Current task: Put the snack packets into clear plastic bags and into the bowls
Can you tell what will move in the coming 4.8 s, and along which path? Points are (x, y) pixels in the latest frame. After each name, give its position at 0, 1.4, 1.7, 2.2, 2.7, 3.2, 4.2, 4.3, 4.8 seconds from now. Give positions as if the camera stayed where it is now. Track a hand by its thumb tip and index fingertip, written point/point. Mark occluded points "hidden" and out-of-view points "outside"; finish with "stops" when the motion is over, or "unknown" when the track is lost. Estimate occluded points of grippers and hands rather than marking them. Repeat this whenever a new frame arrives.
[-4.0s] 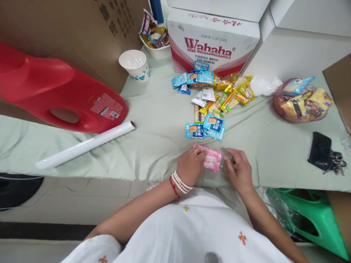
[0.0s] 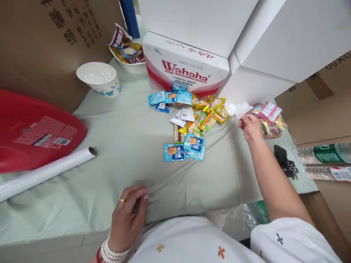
white paper cup with blue pattern: (100, 79) (100, 79) (97, 78) (240, 96) (249, 95) (294, 115) hidden hidden hidden
clear plastic bag: hidden (139, 188) (134, 189) (136, 187) (137, 187) (137, 187) (193, 157) (200, 154) (201, 155)
left hand: (144, 196)/(149, 192) (122, 196)/(130, 192) (119, 195)/(128, 192) (120, 193)/(128, 190) (121, 193)/(128, 189) (124, 192)/(128, 190) (168, 123)/(170, 132) (143, 89)/(147, 94) (136, 78)/(133, 79)
right hand: (240, 114)/(243, 118) (178, 109)/(177, 112) (109, 85)/(101, 87) (239, 105)/(246, 106) (254, 103)/(264, 100) (314, 123)/(320, 123) (196, 161)/(192, 157) (204, 158)/(201, 154) (205, 157)/(202, 154)

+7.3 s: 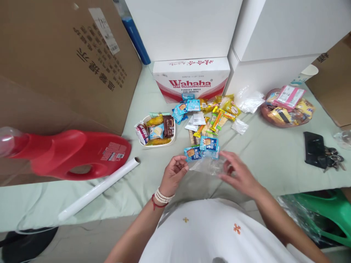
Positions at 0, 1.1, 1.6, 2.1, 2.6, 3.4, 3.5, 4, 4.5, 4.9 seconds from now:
clear plastic bag: (206, 167) (207, 173) (217, 175) (212, 170) (212, 169) (213, 172) (213, 172) (213, 172) (213, 174) (212, 176)
left hand: (189, 166)/(186, 159) (190, 182)/(193, 182) (209, 165)/(209, 167) (204, 165)/(199, 161) (203, 181)/(200, 176) (206, 187)/(204, 192) (206, 187)/(204, 191) (209, 187)/(203, 191) (206, 191)/(206, 192) (210, 198)/(208, 198)
right hand: (222, 172)/(219, 154) (229, 181)/(221, 182) (237, 185)/(229, 185) (225, 174)/(219, 172) (210, 189)/(208, 183) (211, 187)/(211, 190) (211, 187)/(212, 190) (214, 186)/(214, 189) (214, 186)/(215, 190) (213, 194)/(213, 191)

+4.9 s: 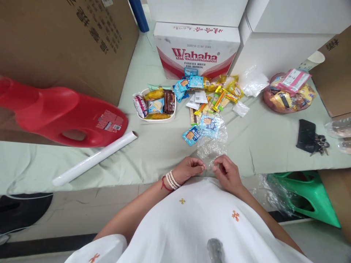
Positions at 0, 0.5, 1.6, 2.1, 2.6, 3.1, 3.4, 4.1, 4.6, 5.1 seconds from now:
clear plastic bag: (211, 151) (215, 156) (223, 157) (226, 156) (222, 152) (218, 150) (218, 152) (218, 160) (223, 156) (220, 157)
white snack packets: (197, 99) (197, 99) (197, 99) (197, 99) (197, 99) (193, 103) (195, 103) (215, 140) (221, 147) (223, 146)
left hand: (208, 169)/(205, 171) (191, 166)/(189, 169) (193, 145)/(191, 140) (212, 162)/(209, 142) (213, 164)/(207, 141) (212, 163)/(207, 142) (211, 162)/(208, 143) (209, 163)/(204, 141) (198, 161)/(209, 153) (193, 168)/(201, 156)
right hand: (210, 166)/(210, 165) (241, 156)/(240, 160) (251, 153)/(250, 151) (242, 133)/(239, 136) (236, 149)/(233, 144) (190, 95)/(200, 91) (191, 99)/(199, 95) (228, 146)/(216, 133) (231, 169)/(226, 152) (245, 159)/(238, 160)

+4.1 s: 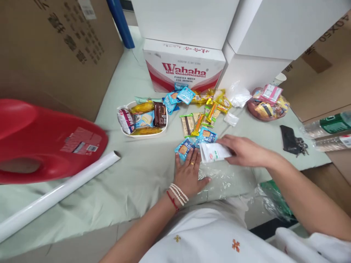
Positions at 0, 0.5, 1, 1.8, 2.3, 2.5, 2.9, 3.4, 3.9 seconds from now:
clear plastic bag: (219, 174) (227, 167) (224, 169) (224, 154) (221, 157) (224, 158) (225, 157) (230, 154) (223, 156)
white snack packets: (214, 152) (221, 158) (223, 158) (223, 158) (219, 158) (222, 157) (223, 157) (226, 154) (221, 156)
left hand: (210, 178)/(201, 153) (198, 178)/(209, 166) (193, 186)/(201, 171) (200, 152)/(195, 134) (190, 159)/(197, 162) (193, 161)/(193, 154) (207, 160)/(203, 163) (215, 155)/(214, 157) (214, 156)/(211, 157)
right hand: (229, 156)/(215, 144) (235, 182)/(227, 163) (248, 168)/(241, 170) (216, 138)/(213, 138) (228, 167)/(217, 162) (229, 170)/(220, 162) (227, 168)/(218, 163) (238, 153)/(239, 149) (220, 158)/(216, 157)

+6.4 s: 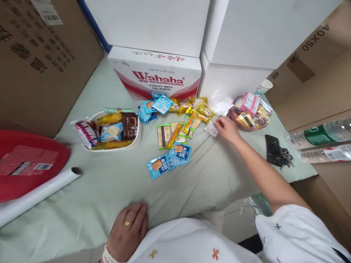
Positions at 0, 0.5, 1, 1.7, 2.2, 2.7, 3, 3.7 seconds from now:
clear plastic bag: (211, 129) (190, 168) (181, 186) (183, 190) (184, 173) (184, 178) (187, 176) (186, 179)
left hand: (144, 210)/(149, 207) (175, 186)/(175, 184) (173, 188)/(172, 186) (155, 188)/(154, 186) (176, 181)/(173, 184) (178, 177)/(175, 181) (178, 184)/(177, 187) (170, 192)/(173, 185)
right hand: (217, 123)/(218, 124) (191, 169)/(191, 168) (180, 185)/(181, 185) (193, 183)/(195, 181) (193, 184)/(193, 184) (194, 193)/(191, 193) (187, 183)/(191, 175) (200, 180)/(202, 178)

